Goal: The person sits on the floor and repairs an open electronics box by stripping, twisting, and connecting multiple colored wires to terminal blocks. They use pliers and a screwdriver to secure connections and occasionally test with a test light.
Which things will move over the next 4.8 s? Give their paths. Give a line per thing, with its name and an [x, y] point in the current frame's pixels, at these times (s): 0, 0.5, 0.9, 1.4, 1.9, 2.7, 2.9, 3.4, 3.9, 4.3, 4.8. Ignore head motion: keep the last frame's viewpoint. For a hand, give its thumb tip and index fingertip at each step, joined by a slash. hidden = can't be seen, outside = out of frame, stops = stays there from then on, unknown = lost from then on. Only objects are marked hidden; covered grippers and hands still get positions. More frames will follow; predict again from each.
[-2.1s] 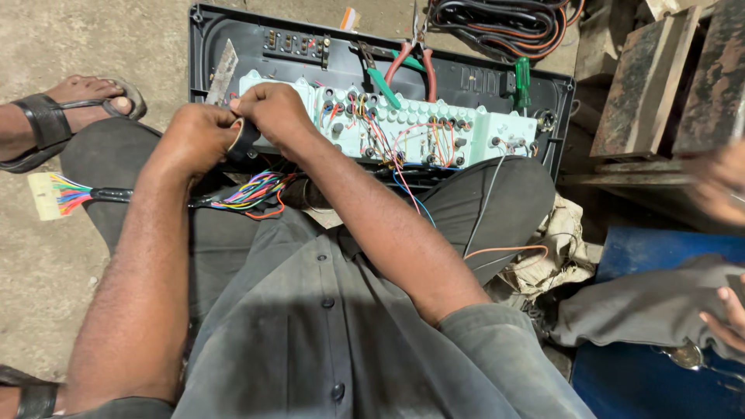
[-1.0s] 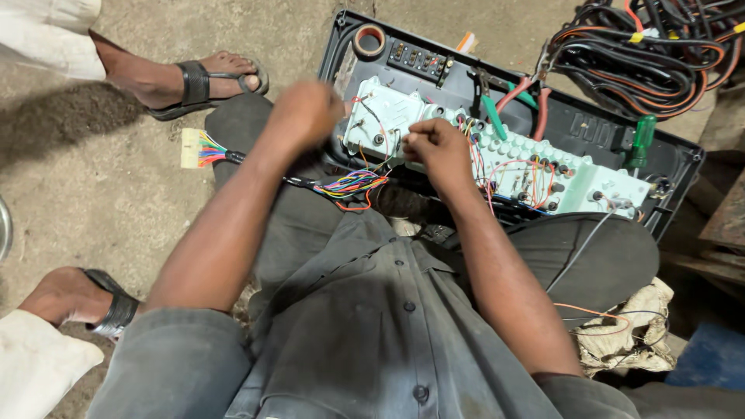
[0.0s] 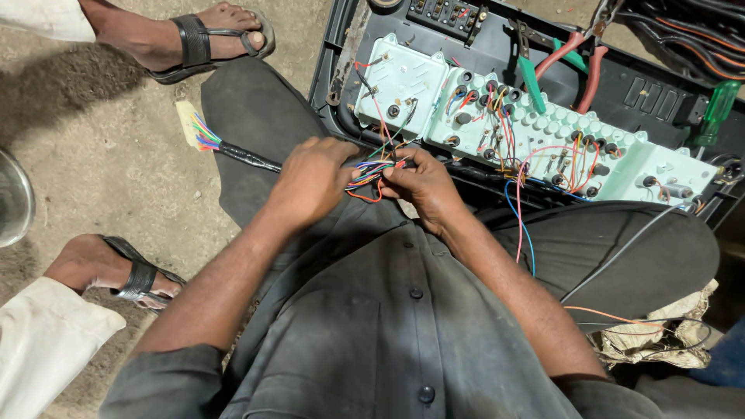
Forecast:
multicolored wiring harness with cream connector: [355, 177] [344, 180] [339, 180] [327, 171] [327, 163] [332, 159] [338, 157] [309, 155] stops
long thin orange wire: [608, 317] [608, 317] [608, 317] [608, 317] [608, 317] [608, 317] [608, 317] [585, 299] [570, 308] [673, 314] [509, 284]
left hand: [353, 173]/[355, 154] [379, 137]/[382, 132] [344, 115]/[349, 115] [343, 98]/[345, 94] [339, 86]/[332, 85] [344, 79]/[350, 70] [353, 82]/[347, 68] [401, 119]/[399, 103] [494, 252]/[498, 236] [606, 284]/[629, 253] [597, 276]/[603, 269]
right hand: [389, 171]/[391, 158] [385, 173]/[391, 157] [382, 174]/[388, 157] [371, 165]/[374, 153] [398, 140]/[401, 128] [373, 171]/[372, 159] [372, 174]/[370, 162] [710, 286]/[714, 280] [654, 320]/[648, 313] [529, 301]/[536, 287] [488, 316]/[487, 298]

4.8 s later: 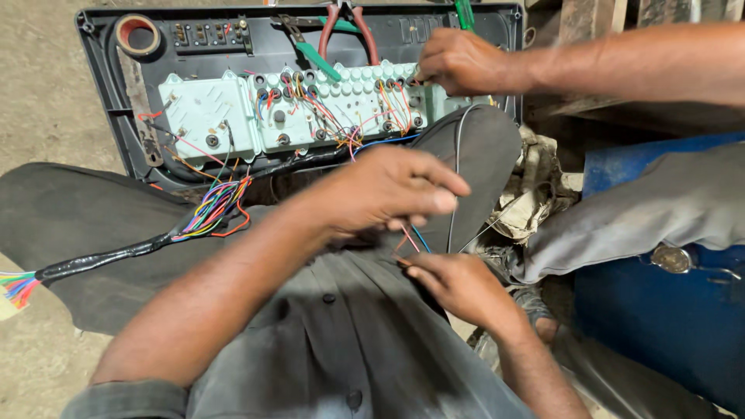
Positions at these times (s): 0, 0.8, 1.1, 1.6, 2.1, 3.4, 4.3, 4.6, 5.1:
long thin orange wire: [403, 242] [393, 219] [348, 222] [361, 226] [391, 219] [330, 200] [325, 198] [326, 189] [326, 189]
red-handled long-nose pliers: [346, 21] [346, 21] [352, 12] outside [402, 91] [341, 199] [338, 202] stops
left hand: [446, 199]/[455, 190] [296, 127]/[309, 129] [227, 136]/[256, 138] [195, 177]/[212, 168] [338, 144]/[347, 146] [320, 192]/[327, 182] [315, 192]/[317, 187] [317, 194]/[325, 191] [319, 195]/[325, 199]
right hand: [413, 276]/[406, 262] [400, 73]/[405, 56] [363, 17]/[376, 11] outside [465, 83]/[389, 95] [373, 230]/[351, 192] [366, 231]/[348, 197] stops

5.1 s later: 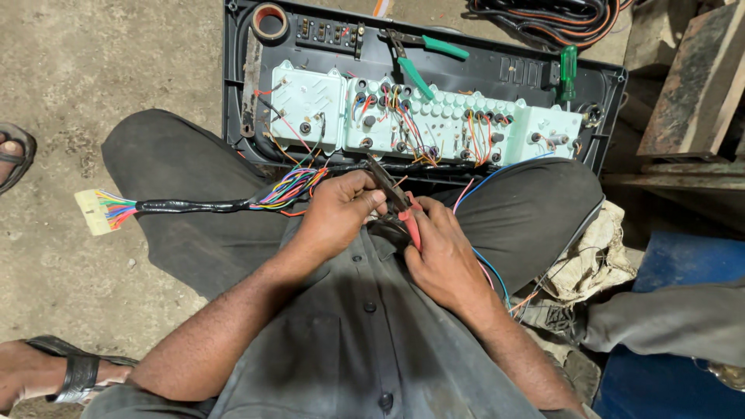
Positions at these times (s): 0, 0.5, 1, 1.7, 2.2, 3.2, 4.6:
long thin orange wire: [391, 192] [389, 189] [368, 166] [388, 160] [423, 210] [378, 231] [390, 193]
red-handled long-nose pliers: [404, 211] [398, 214] [392, 181] [405, 168] [462, 108] [458, 75] [458, 75]
left hand: [382, 196]/[386, 201] [376, 197]/[387, 201] [390, 177]/[369, 185] [379, 151]/[368, 155] [348, 150]/[361, 144] [354, 179]/[360, 186] [375, 198]/[376, 190]
right hand: [417, 245]/[409, 210] [410, 247]/[402, 212] [400, 218]/[380, 208] [398, 206]/[381, 173] [461, 145]/[460, 124] [410, 181]/[375, 168] [391, 205]/[390, 190]

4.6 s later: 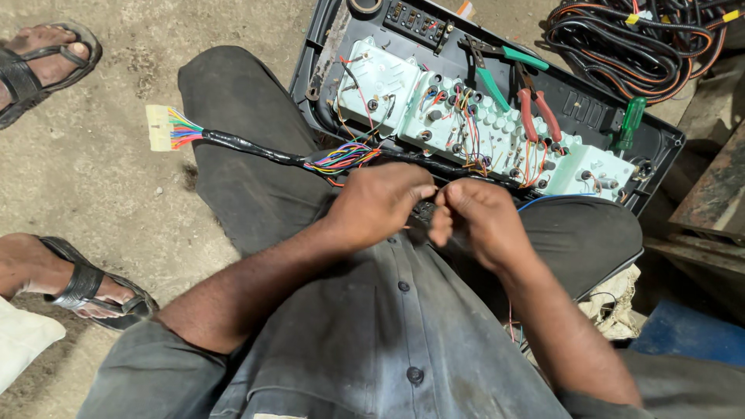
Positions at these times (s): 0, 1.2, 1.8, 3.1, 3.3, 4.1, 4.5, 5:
long thin orange wire: [438, 190] [434, 185] [431, 178] [425, 153] [420, 146] [421, 158] [419, 153] [406, 158]
left hand: [423, 190]/[425, 183] [425, 187]/[424, 181] [417, 176]/[417, 171] [366, 80]/[374, 78] [361, 80]/[373, 84] [368, 79]/[368, 83] [368, 78]/[370, 84] [358, 86]/[363, 91]
right hand: [435, 202]/[436, 188] [445, 186]/[435, 194] [451, 171]/[431, 198] [390, 86]/[389, 66] [386, 85]/[387, 70] [386, 83]/[387, 70] [379, 81]/[382, 69] [378, 85]/[374, 78]

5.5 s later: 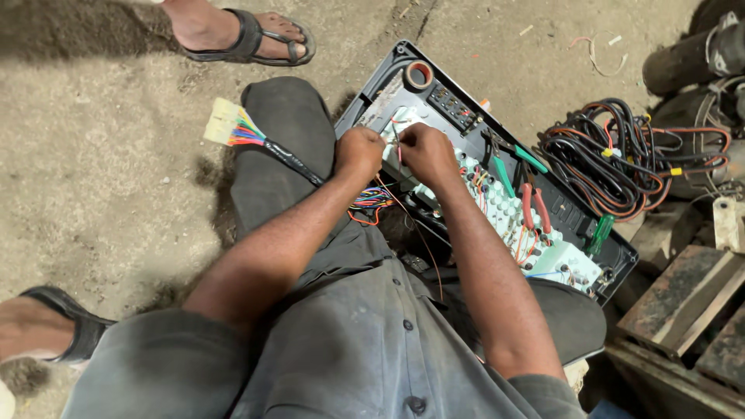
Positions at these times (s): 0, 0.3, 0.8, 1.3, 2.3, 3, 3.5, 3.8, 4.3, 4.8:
long thin orange wire: [410, 216] [416, 215] [414, 217] [408, 225] [372, 178] [367, 177] [370, 179] [375, 187] [376, 193] [367, 185]
left hand: [384, 139]/[382, 149] [397, 142]/[394, 139] [396, 141]/[396, 138] [387, 142]/[385, 137] [369, 147]/[373, 140] [368, 138]/[367, 132] [371, 135]/[373, 135] [370, 140]/[367, 134] [367, 132]/[368, 130] [359, 132]/[363, 133]
right hand: [401, 146]/[404, 138] [407, 143]/[408, 138] [405, 143]/[408, 136] [393, 148]/[399, 144] [371, 150]/[376, 145] [382, 154]/[384, 146] [382, 158]/[380, 146] [388, 143]/[388, 132] [383, 142]/[384, 137] [379, 139]/[379, 137]

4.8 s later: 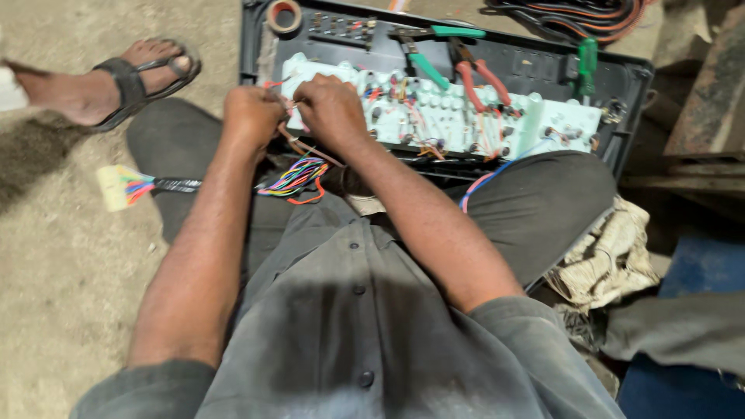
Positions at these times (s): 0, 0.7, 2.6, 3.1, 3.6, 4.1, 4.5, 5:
long thin orange wire: [320, 154] [369, 219] hidden hidden hidden [406, 243] [375, 224] [395, 238]
green-handled screwdriver with yellow shaft: [585, 81] [585, 81] [611, 287] [588, 241] [704, 285] [628, 183] [653, 198] outside
left hand: [284, 107]/[289, 106] [267, 114]/[255, 115] unknown
right hand: [300, 103]/[300, 101] [656, 152]/[663, 144] [597, 209]/[600, 207] [527, 155]/[531, 149] [651, 172]/[649, 167] [593, 160]/[590, 160] [601, 169]/[599, 168] [706, 154]/[708, 154]

